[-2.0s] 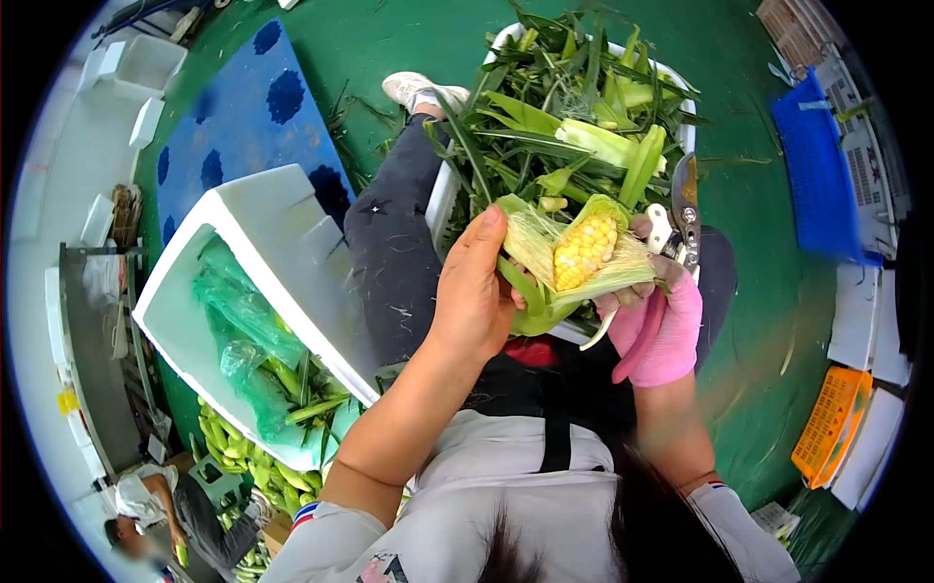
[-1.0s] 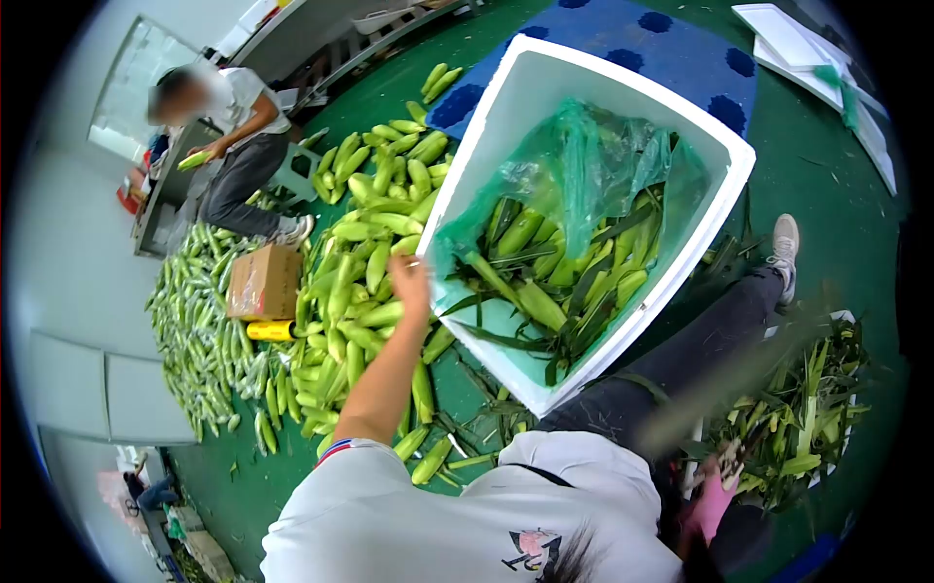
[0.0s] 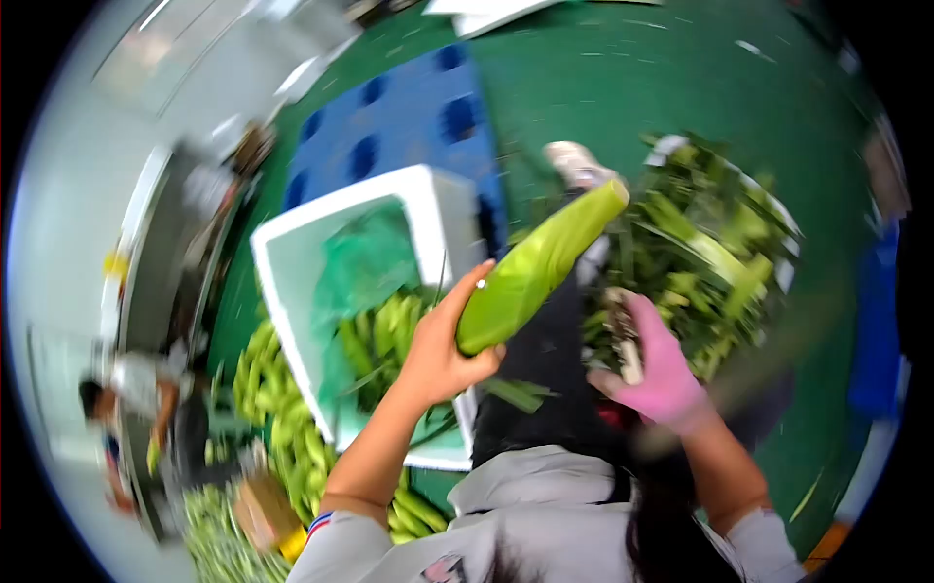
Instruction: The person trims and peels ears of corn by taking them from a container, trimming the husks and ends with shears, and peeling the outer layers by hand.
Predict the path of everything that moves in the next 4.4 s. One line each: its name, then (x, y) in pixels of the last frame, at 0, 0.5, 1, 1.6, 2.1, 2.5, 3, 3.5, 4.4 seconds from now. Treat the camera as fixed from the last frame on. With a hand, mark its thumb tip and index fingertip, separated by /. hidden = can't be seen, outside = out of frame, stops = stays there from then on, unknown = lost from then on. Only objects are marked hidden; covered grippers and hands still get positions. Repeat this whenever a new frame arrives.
pruning shears: (625, 338) (703, 340) (776, 314) (805, 315) (782, 317) (723, 323) (754, 319) (736, 326) (725, 344)
ear of corn with leafy green husk: (537, 267) (666, 314) (726, 312) (749, 288) (706, 269) (704, 294) (653, 268) (672, 283) (676, 333)
left hand: (496, 351)/(483, 270) (647, 339)/(642, 315) (702, 336)/(707, 292) (731, 316)/(731, 272) (678, 281)/(695, 246) (708, 280)/(727, 262) (638, 239)/(669, 239) (673, 317)/(662, 270) (676, 366)/(669, 307)
right hand: (597, 379)/(620, 298) (693, 368)/(693, 357) (757, 331)/(764, 304) (779, 316)/(786, 302) (768, 334)/(788, 319) (706, 359)/(710, 320) (731, 338)/(747, 313) (726, 357)/(736, 311) (701, 372)/(697, 354)

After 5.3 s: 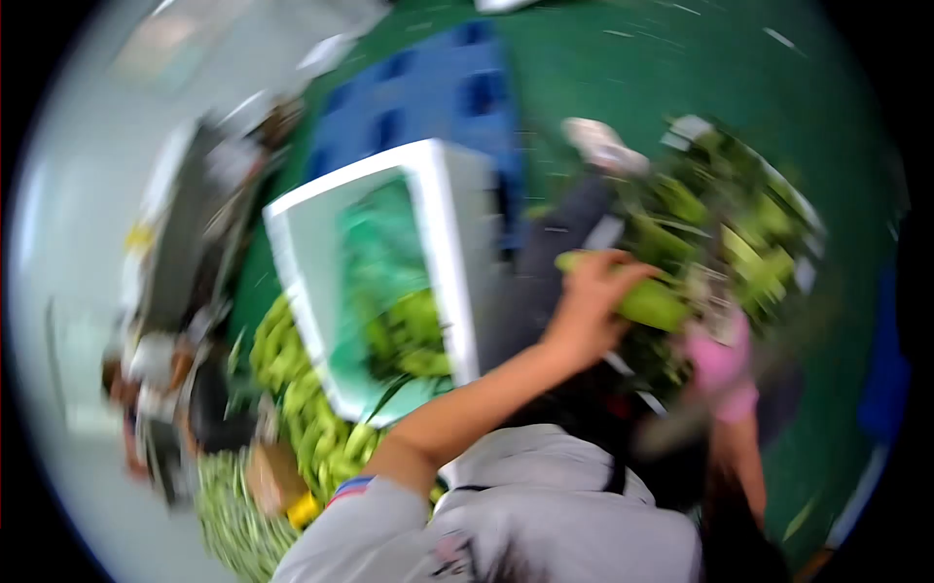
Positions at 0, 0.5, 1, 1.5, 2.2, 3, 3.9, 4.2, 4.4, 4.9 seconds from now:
pruning shears: (714, 291) (747, 336) (760, 337) (713, 372) (503, 410) (618, 393) (620, 366) (575, 346) (582, 333) (722, 333)
ear of corn with leafy green husk: (635, 296) (691, 324) (677, 324) (674, 326) (433, 403) hidden hidden hidden hidden hidden
large ear of corn with green husk: hidden hidden hidden hidden (350, 392) (436, 365) (392, 356) (391, 316) (369, 313) (635, 310)
left hand: (616, 316)/(648, 273) (675, 340)/(651, 314) (623, 262)/(632, 290) (602, 260)/(623, 296) (406, 382)/(456, 383) (415, 368)/(413, 356) (378, 366)/(383, 370) (391, 377)/(368, 321) (389, 408)/(359, 335) (574, 388)/(595, 306)
right hand: (691, 327)/(692, 292) (705, 351)/(710, 324) (753, 368)/(746, 340) (740, 332)/(731, 321) (525, 408)/(497, 401) (637, 394)/(614, 368) (608, 383)/(591, 364) (552, 394)/(563, 326) (556, 387)/(575, 316) (701, 369)/(724, 316)

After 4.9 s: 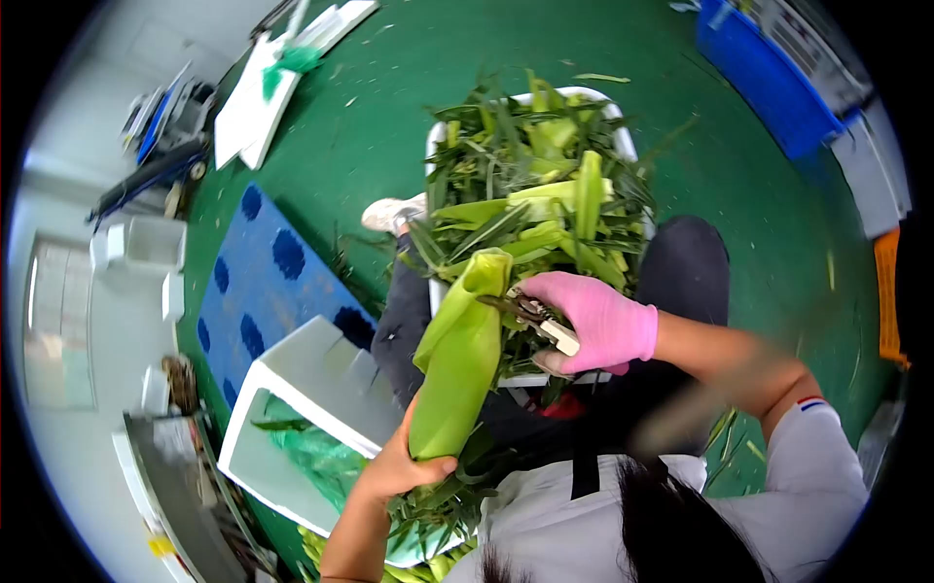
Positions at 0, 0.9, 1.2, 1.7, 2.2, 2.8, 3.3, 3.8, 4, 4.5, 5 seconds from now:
pruning shears: (534, 316) (701, 235) (618, 330) (579, 287) (565, 312) (605, 287) (505, 218) hidden hidden hidden (480, 408)
large ear of corn with green husk: (461, 361) (617, 199) (521, 264) (439, 331) (491, 352) (494, 381) (358, 540) outside outside hidden hidden
ear of corn with green husk: hidden hidden hidden hidden hidden hidden hidden (395, 500) (395, 500) (393, 495) (330, 448)
bunch of loose corn husks: hidden hidden hidden hidden hidden (527, 247) (470, 190) (490, 169) (502, 239) hidden hidden
left hand: (454, 462)/(433, 384) (458, 262)/(471, 246) (523, 276)/(508, 259) (418, 333)/(449, 302) (499, 376)/(490, 331) (461, 403)/(522, 377) (329, 543)/(339, 514) outside outside (409, 488)/(411, 503) (361, 500)/(316, 455)
right hand: (541, 361)/(523, 302) (676, 301)/(668, 232) (600, 350)/(604, 305) (580, 326)/(580, 260) (572, 356)/(565, 334) (588, 336)/(582, 326) (509, 221)/(500, 199) (500, 177)/(486, 154) (513, 244)/(498, 218) (544, 321)/(531, 283) (479, 450)/(459, 382)

